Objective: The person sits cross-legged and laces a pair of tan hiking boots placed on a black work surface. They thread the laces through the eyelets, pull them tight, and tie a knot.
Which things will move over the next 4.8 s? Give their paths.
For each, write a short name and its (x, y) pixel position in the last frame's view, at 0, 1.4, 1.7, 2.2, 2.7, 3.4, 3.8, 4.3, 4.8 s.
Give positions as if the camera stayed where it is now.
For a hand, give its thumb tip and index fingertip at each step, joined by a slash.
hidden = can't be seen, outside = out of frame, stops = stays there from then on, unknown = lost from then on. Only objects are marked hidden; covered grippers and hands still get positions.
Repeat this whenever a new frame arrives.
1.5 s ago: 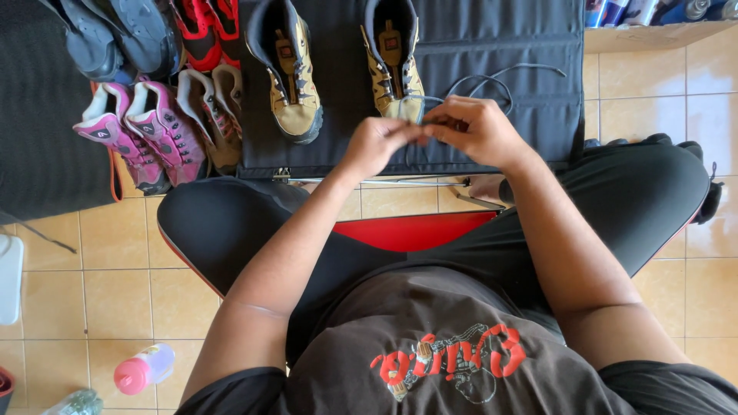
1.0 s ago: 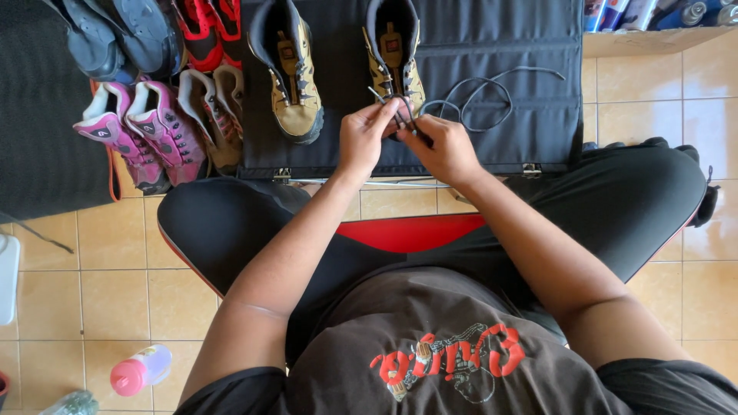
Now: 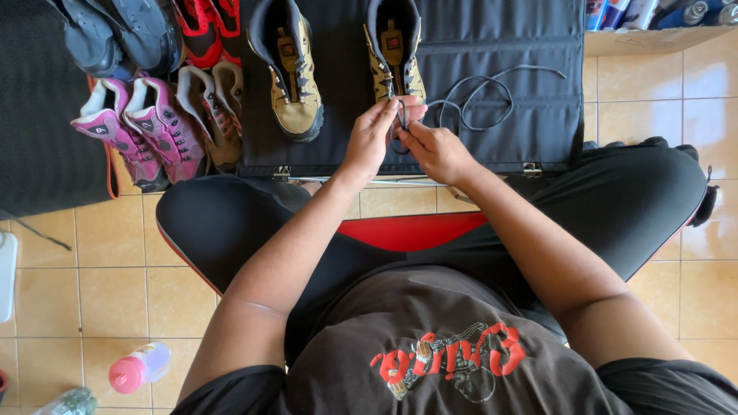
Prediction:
dark gray shoelace: (443, 104) (421, 136) (434, 118) (441, 111) (442, 107) (425, 136) (433, 139) (405, 154) (419, 131)
left hand: (401, 97)/(416, 90) (412, 139)/(434, 113) (419, 133)/(426, 109) (423, 137)/(417, 127) (408, 114)/(414, 109) (435, 154)/(426, 108) (436, 140)/(434, 160) (388, 91)/(400, 103) (352, 73)/(363, 82)
right hand: (399, 134)/(409, 145) (422, 146)/(421, 132) (445, 120)/(443, 106) (455, 102)/(454, 96) (462, 99)/(459, 93) (435, 138)/(432, 128) (437, 141)/(427, 136) (414, 124)/(411, 100) (376, 158)/(376, 162)

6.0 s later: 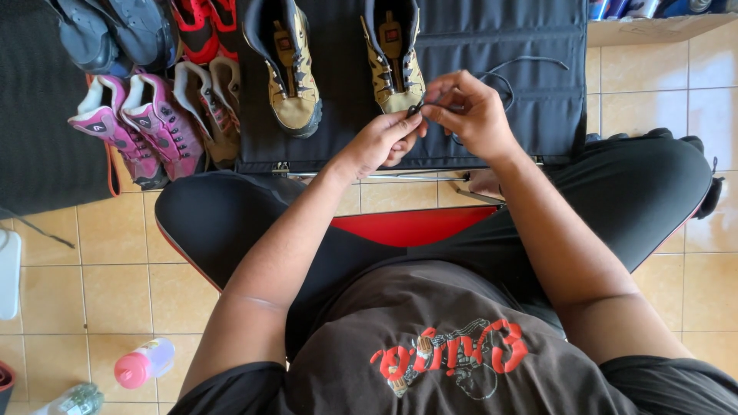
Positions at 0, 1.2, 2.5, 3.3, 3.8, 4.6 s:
dark gray shoelace: (419, 108) (430, 121) (428, 98) (372, 146) (420, 109) (424, 102)
left hand: (419, 114)/(423, 134) (412, 118)/(400, 147) (416, 114)/(424, 132) (338, 69)/(351, 73) (415, 115)/(418, 133) (420, 114)/(423, 132)
right hand: (423, 110)/(429, 90) (452, 119)/(447, 109) (444, 92)/(446, 90) (388, 175)/(395, 175) (430, 108)/(431, 112) (428, 103)/(431, 97)

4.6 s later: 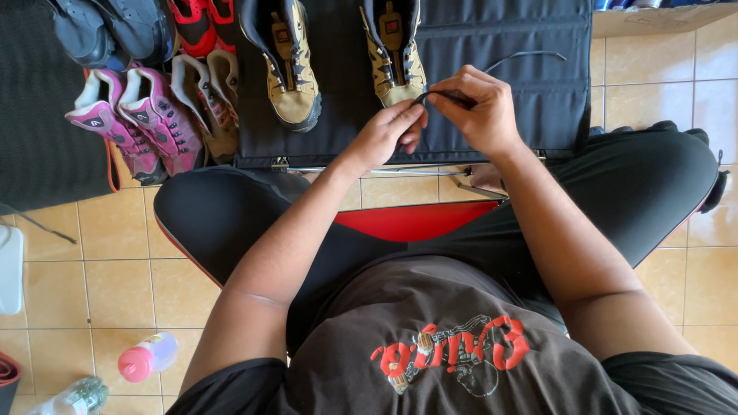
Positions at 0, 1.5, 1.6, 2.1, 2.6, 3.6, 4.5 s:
dark gray shoelace: (424, 96) (418, 117) (417, 119) (420, 112) (415, 99) (382, 112) (384, 122)
left hand: (420, 108)/(424, 127) (421, 119)/(422, 139) (415, 120)/(419, 138) (416, 114)/(423, 130) (416, 107)/(425, 123) (319, 55)/(336, 69) (375, 72)/(386, 86)
right hand: (429, 97)/(432, 90) (435, 110)/(439, 109) (431, 106)/(438, 107) (432, 99)/(439, 99) (433, 92)/(435, 91) (465, 109)/(465, 105) (388, 145)/(402, 152)

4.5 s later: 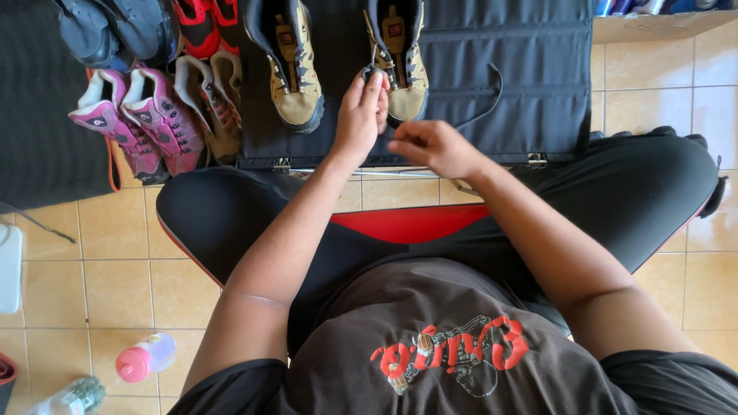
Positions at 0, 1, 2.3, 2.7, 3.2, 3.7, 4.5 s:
dark gray shoelace: (386, 124) (414, 123) (411, 127) (419, 116) (424, 113) (425, 124) (422, 112)
left hand: (378, 75)/(389, 88) (421, 144)/(421, 141) (416, 115)/(415, 140) (422, 135)/(420, 81) (412, 115)/(406, 100) (431, 124)/(425, 147) (420, 109)/(420, 113)
right hand: (390, 147)/(404, 154) (440, 104)/(443, 93) (417, 137)/(416, 124) (434, 122)/(430, 105) (440, 121)/(437, 103) (426, 137)/(427, 124) (430, 131)/(429, 141)

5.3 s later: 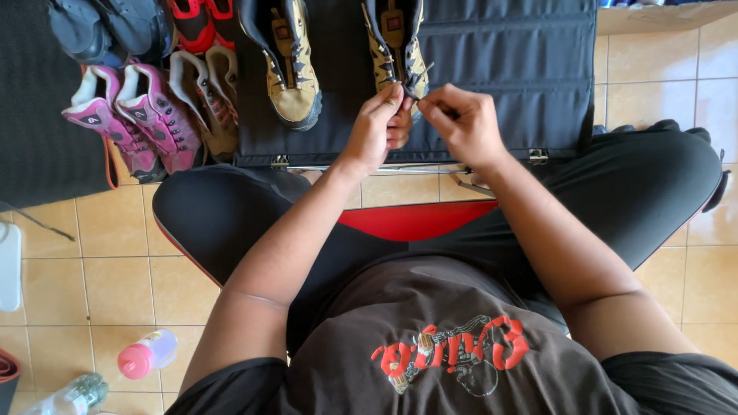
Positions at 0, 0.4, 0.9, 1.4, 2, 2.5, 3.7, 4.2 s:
dark gray shoelace: (408, 95) (417, 101) (416, 110) (416, 106) (419, 101) (414, 108) (414, 113) (424, 109)
left hand: (401, 84)/(411, 106) (410, 94)/(413, 122) (410, 99)/(406, 130) (410, 95)/(417, 89) (415, 102)/(419, 73) (414, 95)/(430, 64) (419, 116)/(428, 127) (424, 110)/(436, 107)
right hand: (422, 105)/(421, 109) (427, 111)/(420, 86) (420, 112)/(415, 93) (426, 94)/(428, 94) (425, 97)/(432, 98) (425, 97)/(426, 101) (417, 114)/(419, 111) (424, 101)/(430, 99)

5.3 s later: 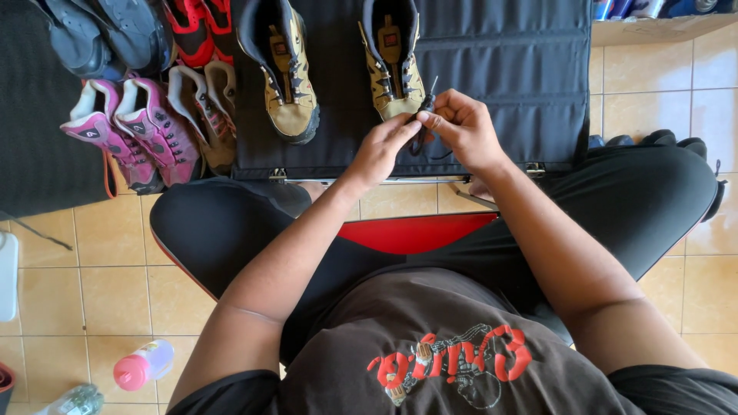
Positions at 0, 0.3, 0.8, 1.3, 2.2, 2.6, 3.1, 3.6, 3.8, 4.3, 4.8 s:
dark gray shoelace: (422, 122) (410, 122) (415, 116) (417, 115) (416, 124) (427, 135) (424, 133) (404, 104) (404, 101) (414, 115) (411, 125)
left hand: (428, 120)/(437, 120) (408, 121)/(418, 130) (415, 117)/(425, 122) (431, 123)/(431, 119) (418, 116)/(416, 105) (417, 123)/(423, 106) (427, 142)/(425, 105) (404, 103)/(395, 87) (401, 98)/(394, 88) (414, 114)/(420, 104) (419, 128)/(423, 118)
right hand: (422, 116)/(424, 112) (423, 116)/(413, 115) (422, 110)/(422, 112) (422, 114)/(432, 112) (412, 128)/(414, 127) (421, 125)/(426, 124) (422, 118)/(423, 120) (398, 121)/(417, 159) (399, 128)/(417, 161) (415, 127)/(415, 145) (425, 121)/(426, 123)

